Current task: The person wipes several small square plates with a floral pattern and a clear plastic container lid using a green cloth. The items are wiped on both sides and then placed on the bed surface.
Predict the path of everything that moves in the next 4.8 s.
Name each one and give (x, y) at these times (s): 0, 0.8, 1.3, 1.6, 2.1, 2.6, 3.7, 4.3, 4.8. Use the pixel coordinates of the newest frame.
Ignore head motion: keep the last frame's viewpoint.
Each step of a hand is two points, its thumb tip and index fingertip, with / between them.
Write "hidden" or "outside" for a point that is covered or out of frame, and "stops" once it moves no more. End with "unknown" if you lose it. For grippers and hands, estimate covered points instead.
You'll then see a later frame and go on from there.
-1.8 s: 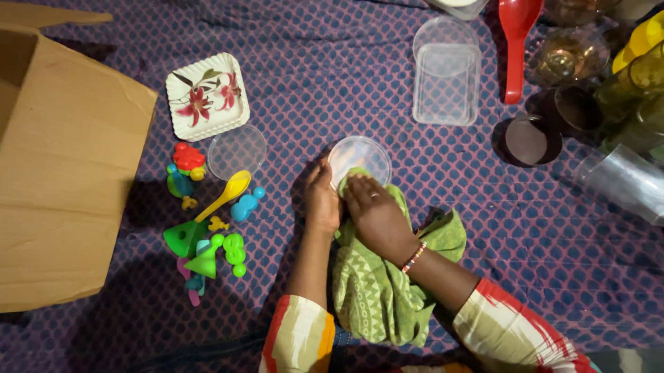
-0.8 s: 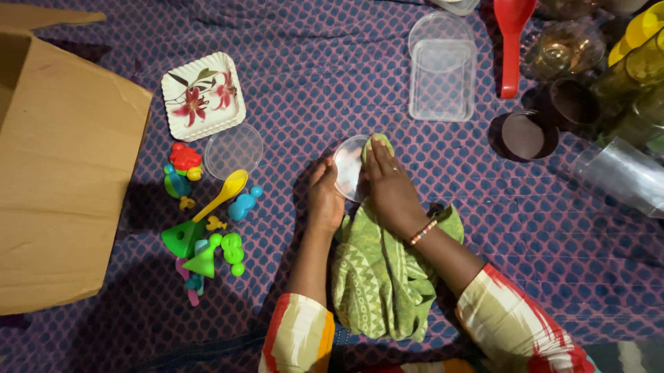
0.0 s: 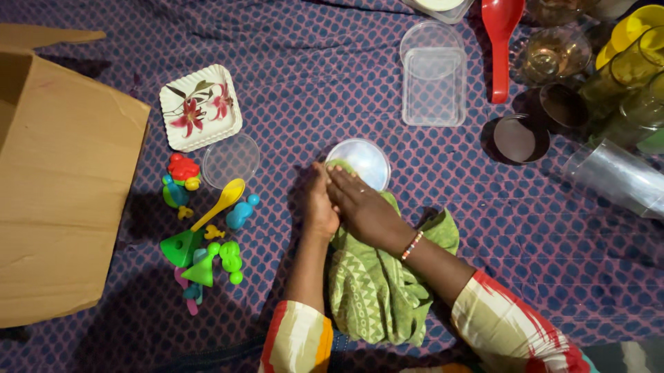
round clear plastic lid: (358, 168) (333, 165) (349, 156) (347, 162) (366, 166) (358, 167) (238, 164) stops
green patterned cloth: (380, 278) (381, 277) (384, 266) (383, 271) (384, 276) (383, 276) (377, 272) (394, 246) (408, 248)
left hand: (314, 168)/(333, 168) (287, 161)/(314, 150) (323, 168)/(330, 156) (329, 171)/(335, 160) (334, 175)/(340, 164) (342, 174)/(345, 160) (255, 195)/(247, 173) (397, 117)/(385, 102) (397, 95)/(390, 91)
right hand: (339, 209)/(330, 183) (356, 199)/(351, 173) (376, 165)/(375, 159) (373, 163)/(368, 151) (337, 220)/(338, 170) (346, 198)/(373, 159) (356, 204)/(338, 183) (417, 159)/(418, 135) (417, 157)/(417, 141)

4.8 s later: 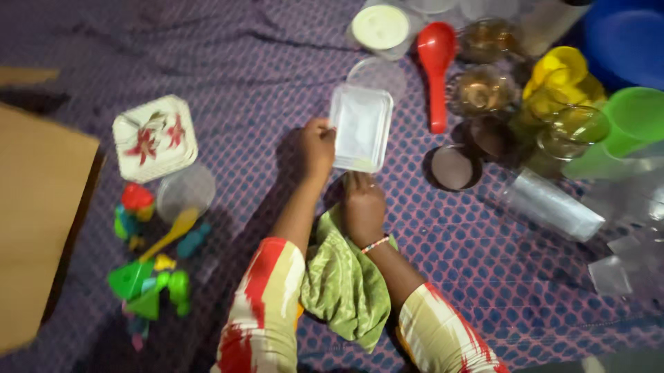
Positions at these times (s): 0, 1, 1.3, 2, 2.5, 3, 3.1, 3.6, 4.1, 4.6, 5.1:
green patterned cloth: (344, 278) (302, 310) (304, 306) (305, 314) (303, 317) (307, 311) (309, 310) (313, 310) (306, 315) (312, 311) (311, 313)
rectangular clear plastic lid: (360, 128) (285, 199) (290, 193) (279, 200) (302, 209) (299, 216) (299, 215) (300, 207) stops
left hand: (336, 128)/(330, 124) (248, 202)/(264, 192) (255, 202)/(272, 191) (244, 205)/(267, 189) (284, 230)/(287, 194) (286, 229)/(289, 195) (287, 228)/(288, 195) (281, 217)/(278, 193) (279, 212)/(278, 191) (262, 204)/(278, 189) (265, 205)/(279, 191)
right hand: (351, 187)/(351, 173) (263, 266)/(255, 246) (263, 246)/(261, 211) (259, 270)/(254, 242) (280, 223)/(277, 203) (291, 212)/(289, 188) (296, 214)/(293, 190) (309, 226)/(310, 211) (274, 259)/(265, 235) (263, 247)/(275, 206) (276, 238)/(281, 198)

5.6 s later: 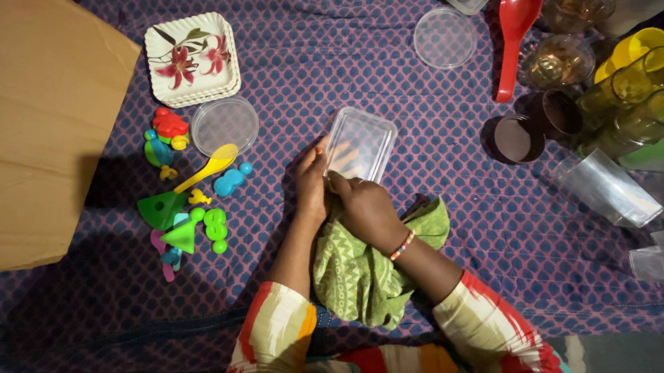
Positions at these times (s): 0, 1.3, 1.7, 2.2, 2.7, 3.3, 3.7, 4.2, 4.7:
left hand: (321, 148)/(333, 135) (317, 146)/(331, 135) (328, 150)/(332, 136) (327, 149)/(335, 137) (328, 148)/(336, 137) (325, 149)/(333, 140) (315, 141)/(327, 131) (306, 142)/(306, 121) (328, 147)/(333, 138)
right hand: (336, 200)/(331, 174) (321, 215)/(326, 172) (329, 172)/(338, 138) (338, 163)/(371, 133) (323, 196)/(330, 162) (337, 170)/(371, 139) (343, 201)/(340, 182) (400, 169)/(392, 160) (403, 164)/(402, 139)

